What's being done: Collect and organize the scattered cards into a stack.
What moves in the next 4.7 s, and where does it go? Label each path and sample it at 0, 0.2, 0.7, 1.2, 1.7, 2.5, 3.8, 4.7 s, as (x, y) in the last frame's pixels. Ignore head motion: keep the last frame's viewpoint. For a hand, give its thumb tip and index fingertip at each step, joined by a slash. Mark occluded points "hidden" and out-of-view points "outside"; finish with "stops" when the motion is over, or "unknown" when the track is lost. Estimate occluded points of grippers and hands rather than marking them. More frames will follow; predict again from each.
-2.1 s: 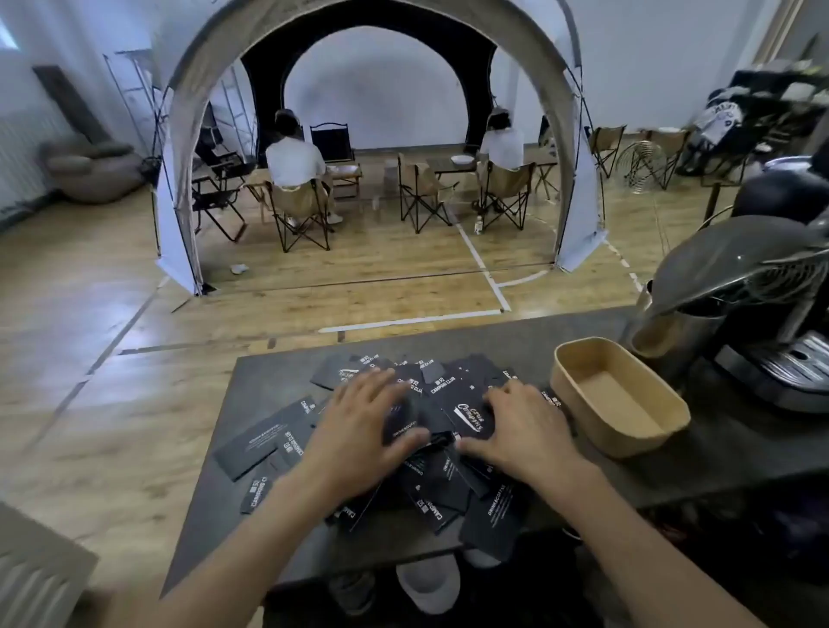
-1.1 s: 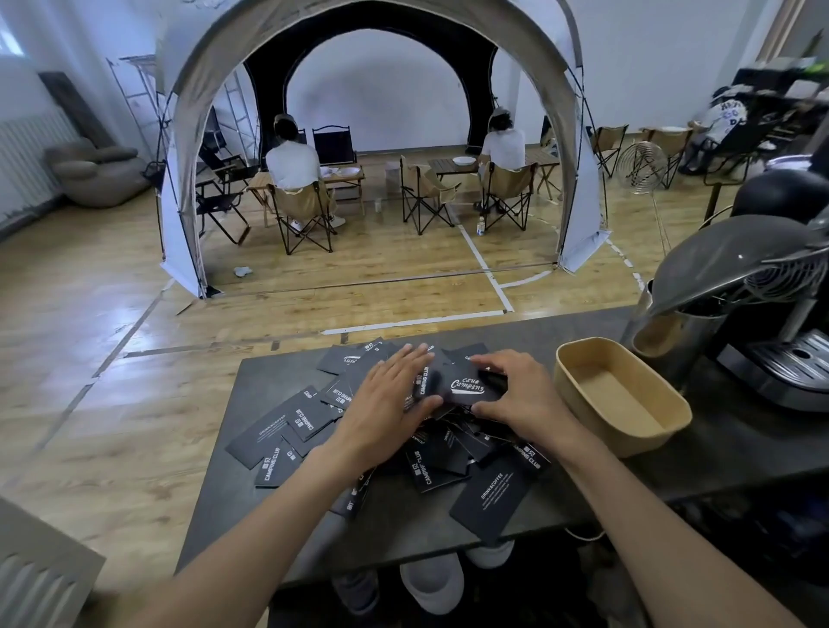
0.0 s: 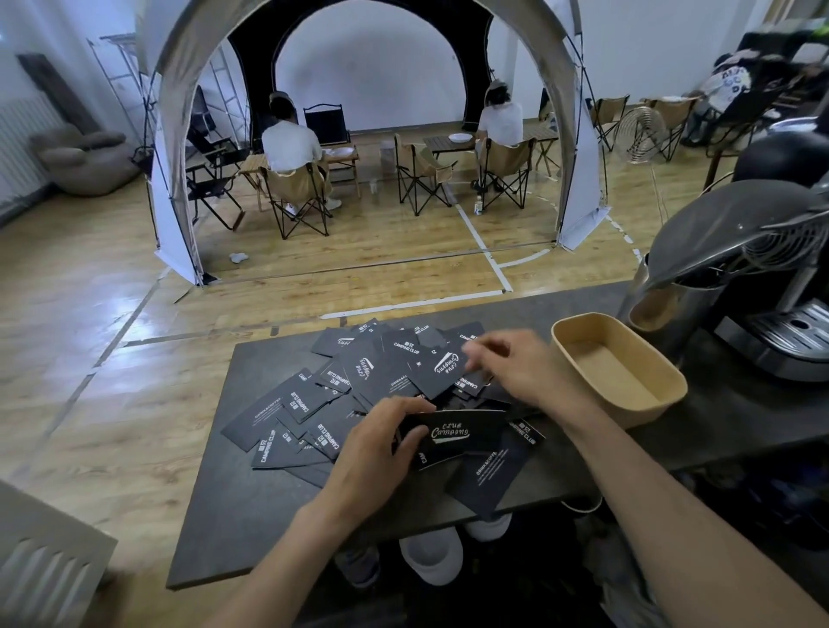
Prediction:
stack of black cards: (453, 431) (443, 421) (433, 426) (437, 431) (419, 430) (399, 434) (418, 429) (388, 439)
black logo card: (442, 366) (442, 370) (455, 347) hidden hidden hidden hidden hidden
left hand: (425, 428)/(431, 406) (409, 418)/(422, 391) (399, 425)/(413, 407) (384, 430)/(400, 397) (372, 431)/(374, 398) (346, 442)/(356, 423) (373, 429)/(383, 406) (335, 446)/(348, 419)
right hand: (463, 351)/(464, 359) (423, 385)/(454, 344) (477, 328)/(491, 304) (446, 359)/(438, 354) (435, 394)/(431, 389) (437, 356)/(445, 333) (474, 350)/(457, 341) (432, 372)/(423, 365)

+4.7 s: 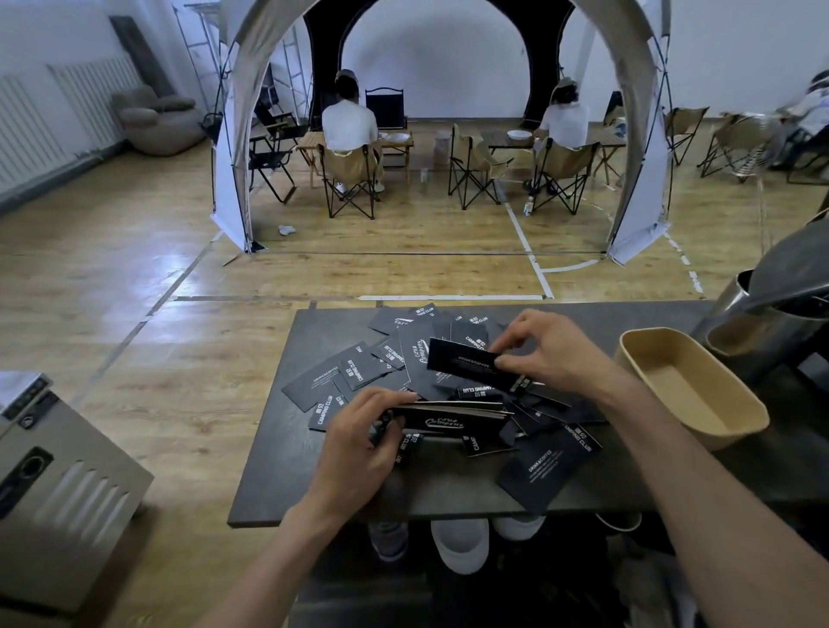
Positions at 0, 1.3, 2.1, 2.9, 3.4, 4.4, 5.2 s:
stack of black cards: (447, 421) (449, 437) (435, 426) (435, 421) (437, 428) (443, 431) (444, 432)
black printed card: hidden (442, 376) (430, 405) hidden hidden hidden hidden
black logo card: hidden hidden hidden hidden hidden (451, 365) (508, 305)
left hand: (394, 419)/(412, 395) (407, 438)/(421, 411) (403, 434)/(404, 372) (407, 429)/(405, 370) (403, 428)/(416, 396) (409, 435)/(422, 406) (415, 439)/(422, 410)
right hand: (497, 363)/(489, 355) (461, 372)/(436, 347) (460, 402)/(452, 392) (499, 387)/(498, 373) (424, 375)/(424, 311) (419, 386)/(470, 366) (526, 286)/(508, 282)

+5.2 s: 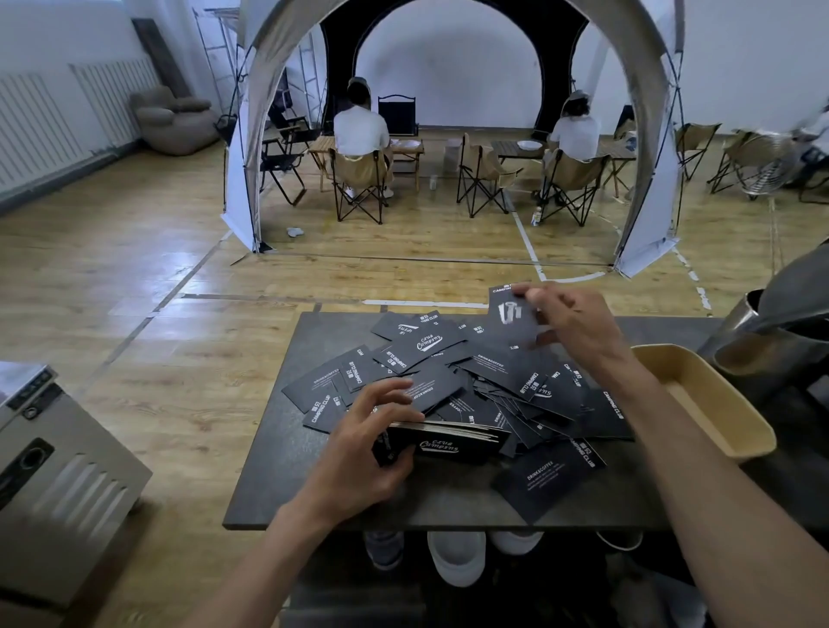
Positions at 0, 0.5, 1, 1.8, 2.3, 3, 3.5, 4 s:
stack of black cards: (443, 442) (438, 444) (415, 422) (410, 419) (414, 434) (414, 422) stops
black text card: (427, 387) (416, 391) (408, 395) hidden hidden hidden hidden hidden
black logo card: (425, 343) (425, 343) (425, 343) (444, 354) hidden hidden hidden hidden
left hand: (414, 447)/(421, 418) (411, 449)/(410, 409) (384, 425)/(382, 402) (383, 424)/(390, 392) (381, 433)/(394, 381) (382, 425)/(384, 369) (380, 417)/(393, 392) (384, 427)/(390, 399)
right hand: (531, 297)/(513, 292) (426, 384)/(426, 370) (434, 394)/(428, 392) (445, 343)/(445, 336) (419, 370)/(419, 381) (452, 339)/(460, 298) (431, 381)/(426, 352) (430, 393)/(420, 398)

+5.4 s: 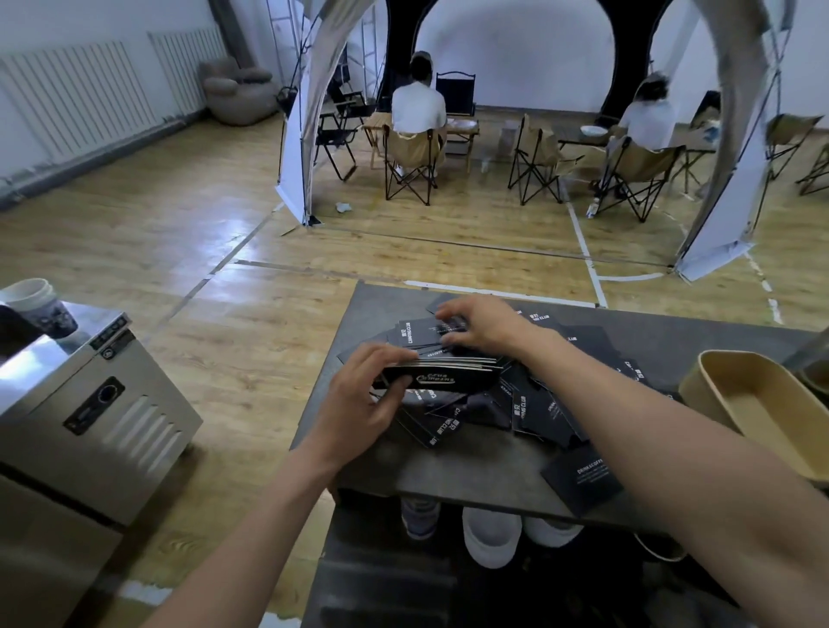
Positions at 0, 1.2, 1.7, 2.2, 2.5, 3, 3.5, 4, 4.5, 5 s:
stack of black cards: (438, 375) (438, 381) (445, 387) (439, 389) (437, 385) (443, 388) (442, 384) (441, 384) (446, 395) (443, 392)
black logo card: hidden (457, 347) (456, 350) (481, 302) (454, 343) (458, 366) hidden hidden hidden hidden
black logo card: hidden (421, 333) (421, 333) (421, 333) (421, 333) (421, 333) (419, 329) (461, 347) hidden hidden
black text card: hidden hidden hidden hidden hidden hidden hidden hidden (430, 342) (456, 333)
left hand: (405, 379)/(412, 357) (409, 389)/(413, 347) (410, 391)/(427, 355) (408, 391)/(413, 358) (408, 392)/(401, 325) (411, 389)/(423, 359) (411, 388)/(421, 358) (409, 390)/(408, 330) (411, 396)/(425, 370) (412, 392)/(423, 363)
right hand: (441, 344)/(439, 323) (464, 337)/(462, 329) (468, 373)/(470, 355) (485, 315)/(482, 300) (468, 344)/(472, 315) (472, 353)/(465, 367) (430, 327)/(413, 301) (491, 343)/(478, 315) (479, 381)/(464, 360) (478, 351)/(480, 336)

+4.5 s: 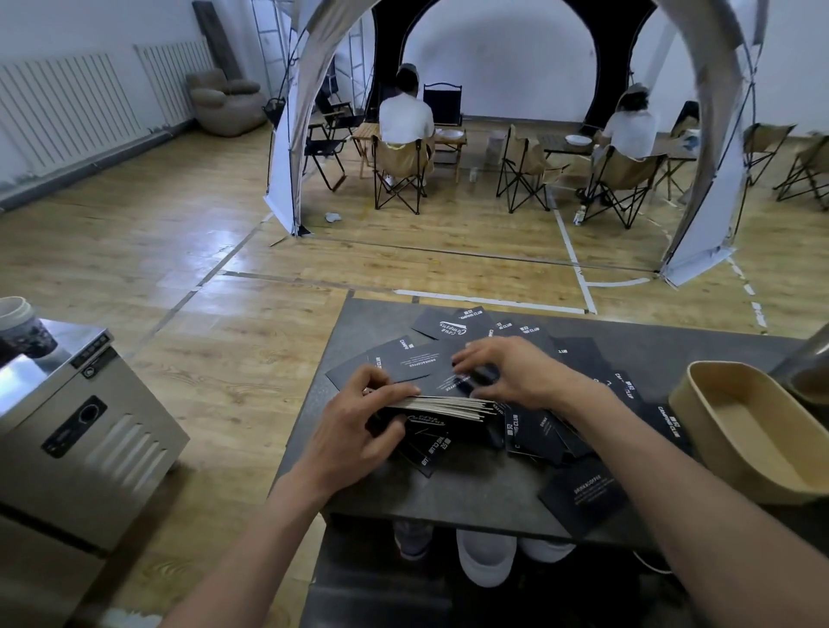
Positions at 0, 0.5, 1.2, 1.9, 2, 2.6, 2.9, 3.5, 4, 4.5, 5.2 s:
stack of black cards: (438, 414) (435, 411) (437, 412) (433, 412) (434, 410) (435, 410) (431, 408) (433, 407) (435, 405) (487, 408) (490, 406)
black text card: (421, 360) (447, 350) hidden hidden hidden hidden hidden hidden hidden hidden hidden
black text card: hidden hidden hidden hidden hidden hidden hidden hidden (535, 374) (538, 352) (501, 385)
left hand: (402, 416)/(416, 388) (403, 412)/(414, 381) (404, 414)/(411, 377) (404, 415)/(407, 366) (404, 415)/(399, 353) (403, 416)/(406, 395) (404, 417)/(407, 362) (403, 413)/(406, 359) (408, 417)/(408, 393) (462, 414)/(470, 386) (461, 409)/(471, 365)
right hand: (471, 398)/(455, 376) (470, 368)/(471, 352) (467, 389)/(465, 372) (435, 348)/(433, 342) (443, 337)/(439, 333) (468, 390)/(461, 377) (456, 382)/(452, 385) (439, 330)/(439, 334) (538, 371)/(533, 350) (540, 379)/(538, 327) (519, 378)/(509, 376)

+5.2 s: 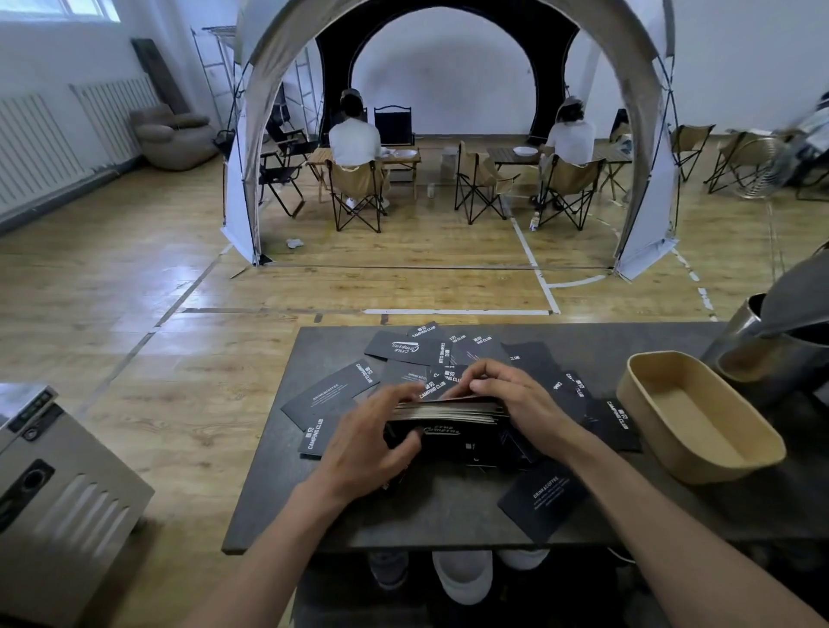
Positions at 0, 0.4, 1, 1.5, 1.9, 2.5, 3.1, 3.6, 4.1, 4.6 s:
stack of black cards: (444, 422) (399, 439) (399, 440) (400, 441) (396, 448) (394, 456) (403, 464) (407, 457) (407, 452) (413, 452)
black logo card: hidden hidden hidden hidden hidden hidden (436, 410) (453, 386) (426, 382) hidden
left hand: (416, 429)/(422, 384) (369, 450)/(378, 427) (372, 452)/(378, 425) (373, 450)/(365, 410) (365, 462)/(382, 430) (363, 466)/(380, 435) (366, 476)/(387, 440) (375, 465)/(394, 431) (377, 463)/(379, 387) (376, 464)/(404, 421)
right hand: (470, 391)/(460, 391) (441, 395)/(455, 378) (448, 365)/(452, 373) (403, 388)/(399, 398) (422, 425)/(457, 405) (453, 430)/(463, 406) (437, 422)/(456, 404) (470, 386)/(473, 384) (439, 403)/(442, 349) (410, 414)/(442, 390)

